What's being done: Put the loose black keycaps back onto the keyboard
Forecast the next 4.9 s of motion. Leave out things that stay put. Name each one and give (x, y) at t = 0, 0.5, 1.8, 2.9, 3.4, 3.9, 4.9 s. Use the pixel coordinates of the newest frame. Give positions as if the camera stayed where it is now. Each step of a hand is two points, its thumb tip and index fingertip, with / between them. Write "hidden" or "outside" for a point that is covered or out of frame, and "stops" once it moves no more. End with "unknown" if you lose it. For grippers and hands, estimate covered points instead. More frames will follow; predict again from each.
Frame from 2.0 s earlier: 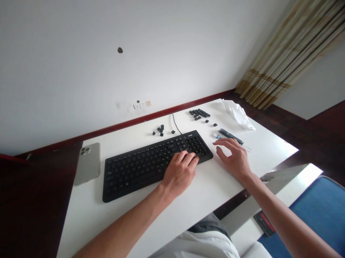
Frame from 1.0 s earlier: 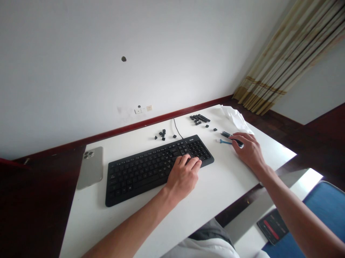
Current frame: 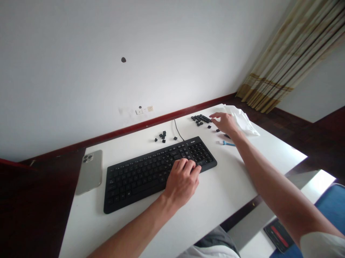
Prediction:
left hand: (197, 174)/(201, 169) (197, 173)/(203, 163) (200, 162)/(199, 162) (198, 165)/(201, 167) (201, 169)/(204, 168) (201, 168)/(204, 166) (201, 165)/(204, 161)

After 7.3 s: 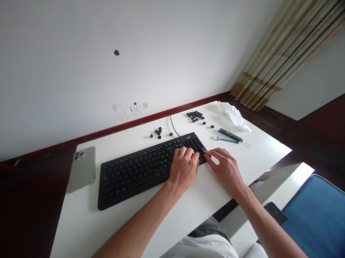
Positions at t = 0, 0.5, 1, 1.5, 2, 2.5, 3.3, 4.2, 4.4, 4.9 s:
left hand: (198, 160)/(200, 155) (204, 159)/(207, 148) (205, 159)/(206, 149) (199, 160)/(197, 156) (194, 160)/(195, 163) (195, 160)/(196, 160) (196, 161)/(197, 162) (196, 161)/(197, 165) (196, 161)/(197, 164) (204, 166)/(208, 155)
right hand: (206, 156)/(203, 154) (208, 157)/(203, 154) (209, 158)/(202, 155) (210, 157)/(206, 151) (216, 158)/(211, 146) (214, 159)/(205, 150) (214, 159)/(204, 153) (214, 141)/(209, 138) (212, 116)/(208, 115) (204, 112)/(200, 113)

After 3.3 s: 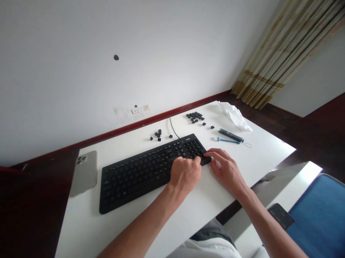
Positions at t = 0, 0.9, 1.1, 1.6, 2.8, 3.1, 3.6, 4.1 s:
long black keycap: (202, 118) (202, 118) (202, 118) (201, 115) (200, 134) (200, 144) stops
left hand: (196, 163)/(197, 164) (196, 163)/(197, 167) (196, 163)/(197, 165) (204, 168)/(208, 157) (210, 175)/(215, 167) (213, 181)/(220, 173) (215, 182)/(219, 179) (215, 183)/(218, 181)
right hand: (214, 160)/(204, 155) (214, 142)/(209, 139) (211, 117)/(207, 116) (204, 113)/(200, 114) (200, 137)/(199, 134) (200, 146)/(200, 142) (200, 146)/(199, 145) (201, 146)/(199, 145)

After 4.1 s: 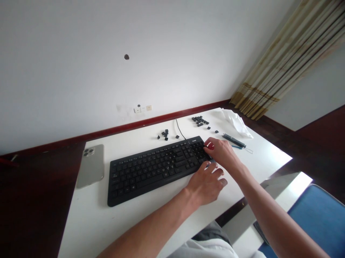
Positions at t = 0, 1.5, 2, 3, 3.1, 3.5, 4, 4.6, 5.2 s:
long black keycap: (205, 146) (207, 146) (207, 146) (199, 127) (195, 125) stops
left hand: (221, 183)/(223, 182) (213, 165)/(208, 149) (212, 165)/(208, 149) (212, 165)/(210, 148) (212, 165)/(209, 149) (211, 165)/(211, 154) (212, 165)/(213, 154) (198, 161)/(202, 161) (200, 164)/(204, 162)
right hand: (206, 148)/(205, 147) (202, 149)/(206, 148) (203, 149)/(206, 147) (199, 128)/(200, 130) (195, 126)/(197, 127) (194, 127)/(195, 130) stops

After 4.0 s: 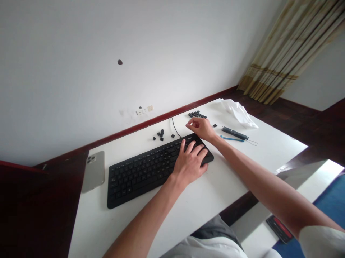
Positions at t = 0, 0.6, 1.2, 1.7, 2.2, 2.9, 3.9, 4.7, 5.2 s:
long black keycap: (188, 125) (188, 125) (188, 126) (195, 133) (202, 147) stops
small black keycap: (198, 112) (198, 112) (198, 112) (198, 112) (198, 112) (198, 112) (198, 112) (195, 120) (198, 137)
left hand: (207, 163)/(208, 151) (192, 161)/(197, 160) (194, 163)/(199, 161) (195, 164)/(198, 163) (195, 161)/(198, 160) (194, 163)/(197, 162) (142, 157)/(148, 154) (142, 156)/(149, 154) (146, 157)/(153, 156)
right hand: (187, 125)/(189, 127) (188, 125)/(191, 127) (187, 125)/(190, 127) (193, 133)/(196, 133) (203, 151)/(202, 148) (203, 150)/(203, 148) (200, 108)/(199, 107) (197, 121)/(196, 121) (199, 138)/(198, 138)

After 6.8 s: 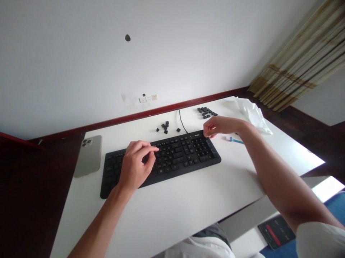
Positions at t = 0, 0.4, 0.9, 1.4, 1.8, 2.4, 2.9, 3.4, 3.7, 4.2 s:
left hand: (152, 151)/(159, 151) (152, 151)/(159, 151) (154, 152)/(161, 151) (159, 155)/(160, 143) stops
right hand: (207, 137)/(209, 137) (205, 139)/(208, 137) (205, 139)/(199, 134) (205, 139)/(201, 134) (205, 138)/(202, 134) (205, 138)/(202, 134) (204, 135)/(201, 132) (204, 136)/(204, 129) (208, 116)/(207, 115) (206, 119)/(205, 120)

